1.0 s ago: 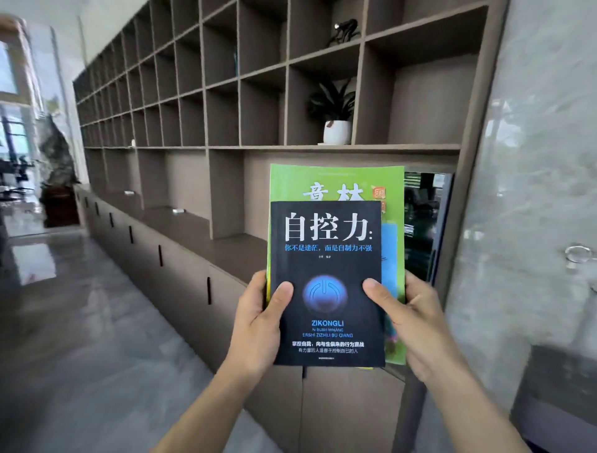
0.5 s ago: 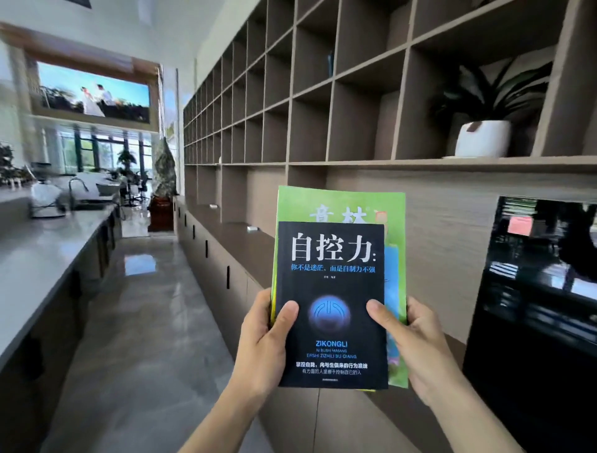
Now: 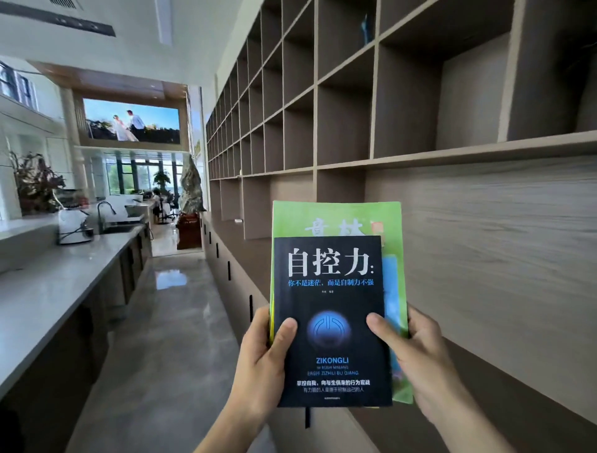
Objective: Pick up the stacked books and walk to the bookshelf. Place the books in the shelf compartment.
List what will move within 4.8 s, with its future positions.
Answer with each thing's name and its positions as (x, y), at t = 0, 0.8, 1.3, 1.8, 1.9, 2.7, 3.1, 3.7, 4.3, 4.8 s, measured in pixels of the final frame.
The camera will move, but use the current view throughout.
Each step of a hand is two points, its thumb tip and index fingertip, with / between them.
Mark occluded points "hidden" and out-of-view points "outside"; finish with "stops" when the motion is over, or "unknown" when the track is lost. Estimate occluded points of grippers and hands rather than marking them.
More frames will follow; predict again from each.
stack of books and magazines: (337, 306) (310, 235) (341, 247) (356, 269) (357, 276) (357, 289) (356, 291) (352, 284) (336, 276) (332, 274)
left hand: (294, 315)/(297, 314) (291, 241)/(294, 239) (324, 251)/(328, 247) (340, 272)/(344, 267) (342, 279)/(347, 271) (342, 294)/(346, 286) (342, 294)/(347, 287) (342, 297)/(349, 282) (330, 294)/(335, 286) (320, 278)/(324, 275)
right hand: (365, 313)/(363, 305) (320, 242)/(322, 239) (344, 257)/(347, 256) (355, 278)/(359, 279) (358, 288)/(359, 284) (354, 300)/(360, 298) (358, 301)/(370, 301) (352, 279)/(360, 288) (339, 270)/(345, 275) (341, 274)/(344, 276)

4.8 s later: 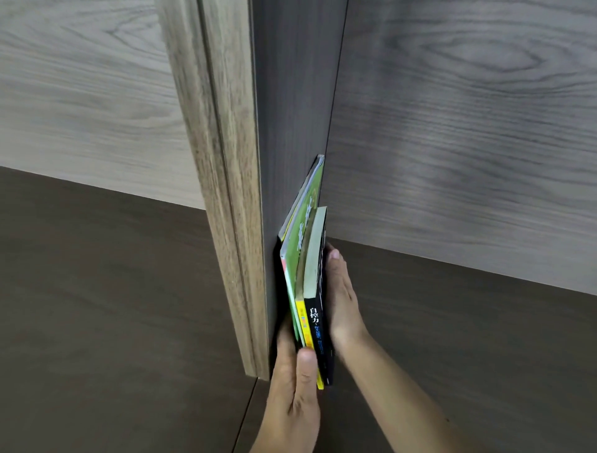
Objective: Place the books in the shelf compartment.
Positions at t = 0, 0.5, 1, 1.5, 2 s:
left hand: (315, 353)/(298, 303) (304, 327)/(314, 292) (308, 332)/(315, 297) (312, 319)/(311, 286) (300, 333)/(306, 292)
right hand: (332, 252)/(314, 241) (330, 219)/(309, 225) (339, 236)/(321, 238) (339, 234)/(310, 251) (347, 243)/(342, 230)

